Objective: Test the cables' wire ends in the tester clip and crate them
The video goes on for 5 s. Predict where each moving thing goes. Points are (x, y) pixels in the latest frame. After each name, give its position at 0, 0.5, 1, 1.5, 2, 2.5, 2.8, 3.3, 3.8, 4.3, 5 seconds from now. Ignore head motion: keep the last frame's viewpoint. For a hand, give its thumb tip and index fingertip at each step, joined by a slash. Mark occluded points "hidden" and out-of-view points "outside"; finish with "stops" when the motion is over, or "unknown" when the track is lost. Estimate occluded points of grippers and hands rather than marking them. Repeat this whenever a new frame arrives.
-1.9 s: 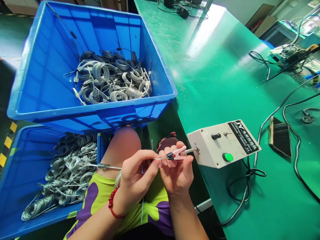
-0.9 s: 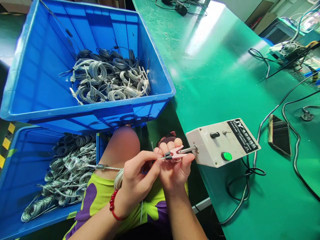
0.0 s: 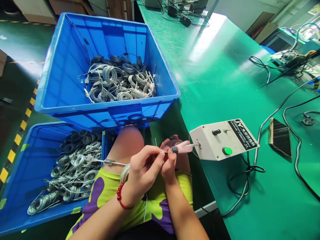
coiled silver cable: (126, 173) (123, 178) (123, 175) (126, 170) (127, 168) (127, 169) (126, 172) (120, 171) (139, 154) stops
left hand: (163, 154)/(164, 155) (161, 168)/(164, 168) (160, 169)/(166, 173) (163, 151)/(164, 152) (166, 152)/(169, 151) (164, 152)/(168, 154) (161, 154)/(164, 155) (154, 156)/(151, 146) (139, 155)/(132, 152) (142, 157)/(133, 155) (139, 156)/(133, 155)
right hand: (170, 148)/(161, 158) (165, 168)/(163, 166) (180, 155)/(166, 159) (195, 144)/(175, 138) (193, 143)/(177, 140) (176, 163)/(155, 143) (152, 161)/(146, 159) (148, 158)/(145, 167) (144, 149)/(137, 150) (146, 146)/(139, 154) (143, 146)/(139, 156)

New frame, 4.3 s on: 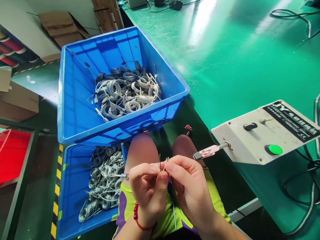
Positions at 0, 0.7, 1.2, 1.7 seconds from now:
coiled silver cable: (159, 172) (158, 172) (156, 169) (123, 207)
left hand: (163, 173)/(153, 172) (160, 172)/(153, 172) (157, 168)/(152, 170) (162, 175)/(150, 154)
right hand: (164, 162)/(159, 171) (162, 162)/(159, 172) (164, 158)/(156, 162) (154, 189)/(148, 178)

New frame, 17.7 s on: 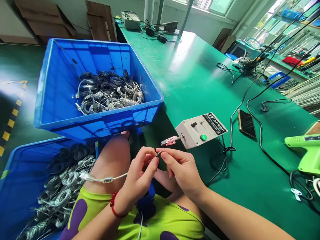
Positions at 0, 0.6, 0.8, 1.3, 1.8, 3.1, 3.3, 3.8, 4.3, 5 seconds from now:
left hand: (158, 158)/(158, 159) (161, 163)/(165, 165) (160, 164)/(163, 166) (160, 156)/(161, 157) (159, 154)/(159, 153) (155, 146)/(155, 146) (155, 144)/(157, 143) (157, 146)/(159, 146) (157, 147)/(159, 147) (156, 148)/(156, 150)
right hand: (160, 153)/(153, 153) (161, 149)/(155, 155) (158, 150)/(157, 158) (157, 154)/(159, 155) (159, 150)/(158, 153) (174, 136)/(165, 137) (174, 136)/(166, 137) (173, 137)/(166, 136) (174, 143)/(161, 153) (184, 159)/(179, 171)

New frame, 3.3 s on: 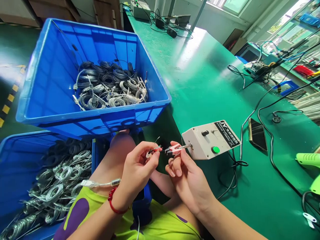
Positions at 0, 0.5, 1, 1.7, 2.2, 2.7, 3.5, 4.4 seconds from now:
coiled silver cable: (121, 181) (122, 179) (122, 180) (120, 189) (119, 190) (122, 190) (122, 191) (125, 190)
left hand: (159, 152)/(161, 151) (161, 154)/(163, 154) (160, 155)/(163, 155) (160, 157)/(159, 158) (160, 169)/(165, 169) (168, 179)/(172, 182) (167, 172)/(171, 175) (168, 172)/(170, 177)
right hand: (182, 145)/(172, 144) (180, 145)/(172, 142) (181, 154)/(165, 163) (196, 178)/(188, 191) (162, 171)/(163, 170) (168, 168)/(170, 169) (166, 175)/(167, 173) (168, 172)/(171, 174)

